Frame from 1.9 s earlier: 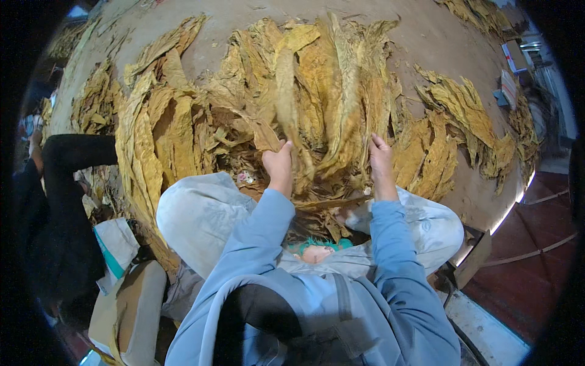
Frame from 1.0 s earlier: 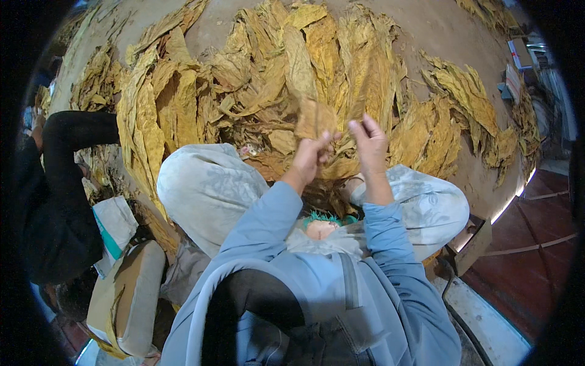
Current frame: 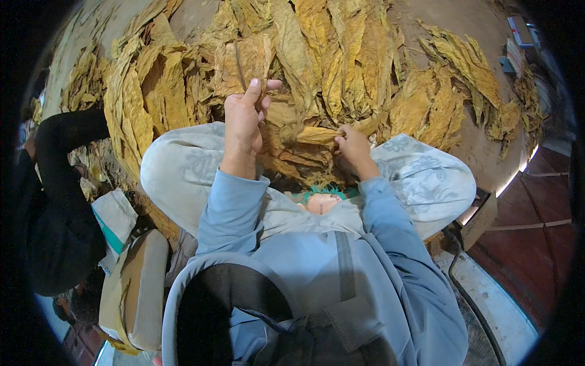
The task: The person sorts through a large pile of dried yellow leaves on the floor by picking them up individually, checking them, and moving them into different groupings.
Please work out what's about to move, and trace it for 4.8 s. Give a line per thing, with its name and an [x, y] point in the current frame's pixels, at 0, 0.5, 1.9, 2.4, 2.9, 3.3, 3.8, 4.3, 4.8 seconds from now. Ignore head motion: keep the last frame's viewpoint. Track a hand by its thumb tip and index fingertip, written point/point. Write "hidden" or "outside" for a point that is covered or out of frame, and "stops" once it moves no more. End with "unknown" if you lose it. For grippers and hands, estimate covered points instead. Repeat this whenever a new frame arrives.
orange-brown leaf with dark stem: [241, 64] [329, 103] [305, 84] [301, 71] [295, 78] stops
folded golden leaf: [336, 134] [357, 114] [446, 114] [446, 114] [446, 114] [446, 114] [446, 114] hidden hidden
narrow pale yellow leaf: hidden hidden hidden [396, 52] [372, 49] [398, 41] [484, 102] [453, 100] [453, 100]
broad golden-orange leaf: hidden hidden [375, 58] [375, 58] [375, 58] [375, 58] [375, 58] [375, 58] [394, 36]
left hand: [257, 78]/[276, 84] [348, 133]/[346, 125] [312, 103]/[316, 106] [311, 86]/[320, 93] [308, 99]/[320, 107] [316, 97]/[326, 105] stops
right hand: [339, 139]/[342, 131] [372, 110]/[379, 86] [434, 158]/[439, 158] [384, 82]/[387, 80] [367, 74]/[361, 73] [398, 78]/[387, 72] [455, 143]/[466, 137] [399, 92]/[406, 89] [396, 87]/[402, 82]

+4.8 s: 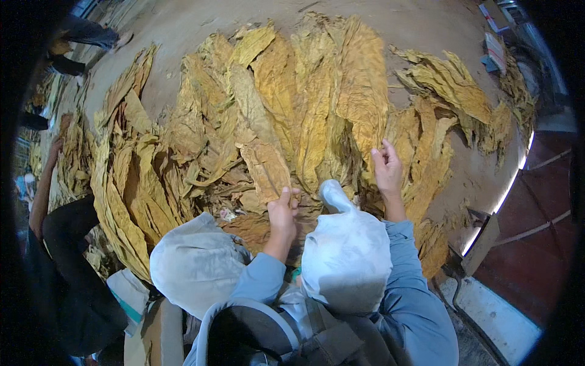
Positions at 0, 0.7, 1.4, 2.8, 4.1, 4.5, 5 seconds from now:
orange-brown leaf with dark stem: [267, 168] [265, 174] [260, 174] [270, 174] [275, 180] [281, 179] [391, 151]
broad golden-orange leaf: [363, 91] [468, 156] [426, 164] hidden hidden hidden hidden
bright yellow leaf: hidden hidden hidden hidden [484, 224] [471, 230] [485, 255]
left hand: [286, 187]/[297, 191] [280, 187]/[291, 192] [278, 190]/[292, 197] [292, 190]/[307, 195] [291, 196]/[299, 204] [295, 194]/[304, 201] [409, 210]/[397, 184]
right hand: [371, 153]/[379, 142] [434, 213]/[440, 203] [358, 174]/[361, 173] [392, 185]/[396, 161] [443, 242]/[457, 228] [442, 240]/[452, 227] [406, 270]/[426, 253]

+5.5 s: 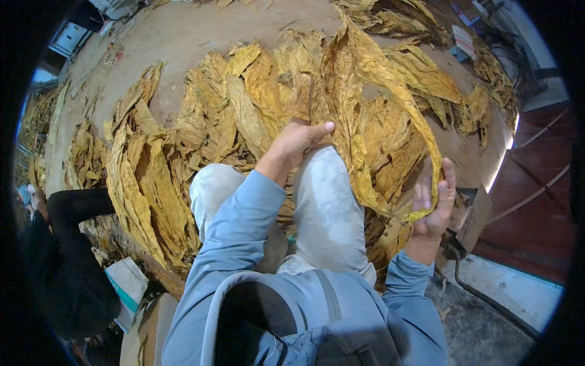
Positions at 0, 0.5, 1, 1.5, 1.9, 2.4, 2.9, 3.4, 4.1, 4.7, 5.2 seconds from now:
orange-brown leaf with dark stem: [306, 96] [290, 96] [249, 94] [265, 92] [277, 92] [278, 92] [310, 150] [317, 164] [438, 203] [407, 241] hidden
bright yellow leaf: [402, 96] [471, 106] [403, 149] [405, 133] stops
long crinkled golden leaf: [347, 114] [334, 111] [303, 121] [317, 116] [333, 103] [350, 90] [334, 120] [353, 163] [466, 188] [425, 250] hidden
left hand: [333, 125]/[324, 128] [317, 112]/[310, 119] [281, 106]/[280, 115] [296, 115]/[293, 123] [311, 119]/[294, 134] [277, 111]/[306, 120] [336, 200]/[341, 171] [323, 170]/[331, 147] [306, 146]/[321, 130] [296, 171]/[299, 160] [272, 174]/[270, 165]
right hand: [443, 183]/[444, 157] [447, 177]/[457, 164] [385, 186]/[392, 176] [401, 173]/[406, 163] [354, 156]/[350, 144] [359, 141]/[351, 128] [341, 169]/[337, 156] [370, 221]/[364, 205] [460, 235]/[468, 216] [406, 273]/[413, 275] [347, 128]/[348, 116]

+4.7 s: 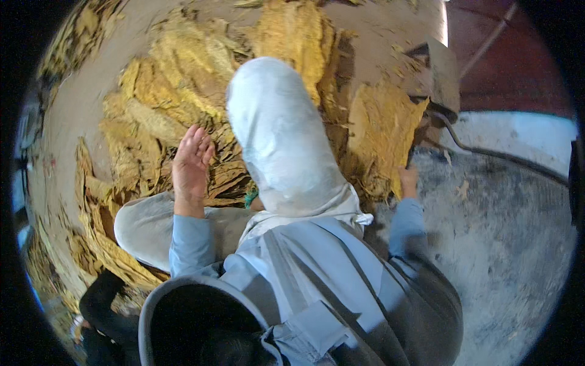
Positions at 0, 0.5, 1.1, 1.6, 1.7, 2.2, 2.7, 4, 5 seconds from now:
long orange leaf with pale underside: hidden hidden [182, 104] [176, 115] [180, 113] [194, 116] [199, 110] [177, 102] [255, 0]
left hand: [190, 138]/[195, 126] [185, 155]/[182, 148] [167, 168]/[162, 163] [184, 137]/[177, 136] [186, 138]/[175, 138] [182, 141]/[182, 134] [199, 140]/[192, 131] [211, 147]/[192, 131] [183, 141]/[179, 132]
right hand: [401, 166]/[411, 164] [202, 67]/[200, 56] [192, 110]/[189, 109] [203, 148]/[199, 144] [200, 141]/[198, 138] [198, 122]/[194, 125] [199, 118]/[198, 119] [189, 142]/[199, 115] [259, 26]/outside

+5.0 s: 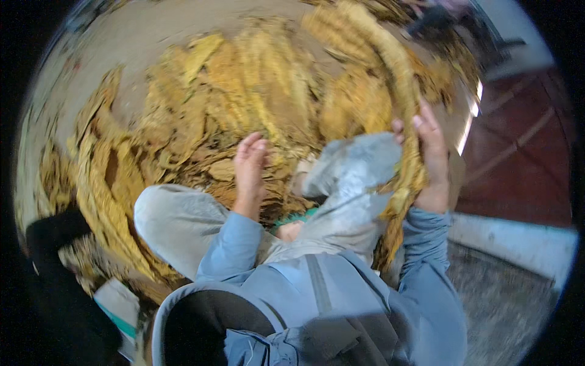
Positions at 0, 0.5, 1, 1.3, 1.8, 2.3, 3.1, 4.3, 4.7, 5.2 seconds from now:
long orange leaf with pale underside: [402, 87] [455, 212] [412, 221] stops
broad brown spotted leaf: hidden hidden hidden hidden [277, 90] [255, 92] [281, 138] [279, 155] [273, 164] [262, 177]
mottled golden leaf: hidden hidden hidden hidden hidden hidden hidden [319, 155] [374, 106] [441, 125]
left hand: [262, 144]/[257, 133] [268, 149]/[263, 139] [258, 161]/[255, 151] [249, 159]/[241, 149] [247, 159]/[241, 150] [249, 147]/[245, 142] [256, 137]/[266, 131] [212, 136]/[226, 128] [215, 149]/[217, 150] [211, 153]/[211, 153]
right hand: [417, 118]/[411, 92] [439, 237]/[446, 229] [415, 237]/[419, 234] [434, 146]/[434, 136] [299, 129]/[306, 120] [282, 118]/[286, 103] [339, 193]/[338, 179] [345, 194]/[348, 177] [374, 165]/[382, 148] [410, 163]/[423, 154]

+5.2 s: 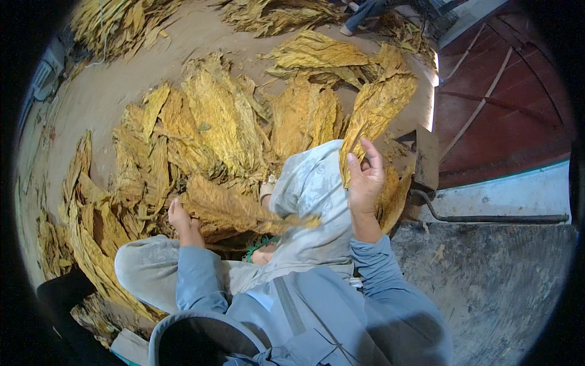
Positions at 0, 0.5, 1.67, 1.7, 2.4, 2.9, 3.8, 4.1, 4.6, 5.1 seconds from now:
broad brown spotted leaf: [230, 209] [227, 211] [229, 195] [233, 195] [270, 182] [383, 123] [413, 165] [425, 187] [386, 210] [386, 210]
mottled golden leaf: [377, 105] [370, 88] [287, 122] [287, 122] [287, 122] hidden hidden hidden hidden hidden
left hand: [175, 197]/[177, 197] [172, 194]/[180, 194] [176, 188]/[177, 184] [174, 190]/[176, 185] [160, 198]/[167, 195] [192, 189]/[194, 186] [199, 195]/[199, 191] stops
right hand: [350, 155]/[362, 141] [354, 167]/[360, 150] [265, 216]/[264, 211] [269, 215]/[268, 213] [318, 203]/[312, 203] [395, 165]/[392, 167] [407, 203]/[408, 198] [413, 214]/[415, 210] [402, 230]/[406, 228] [403, 228]/[409, 229]

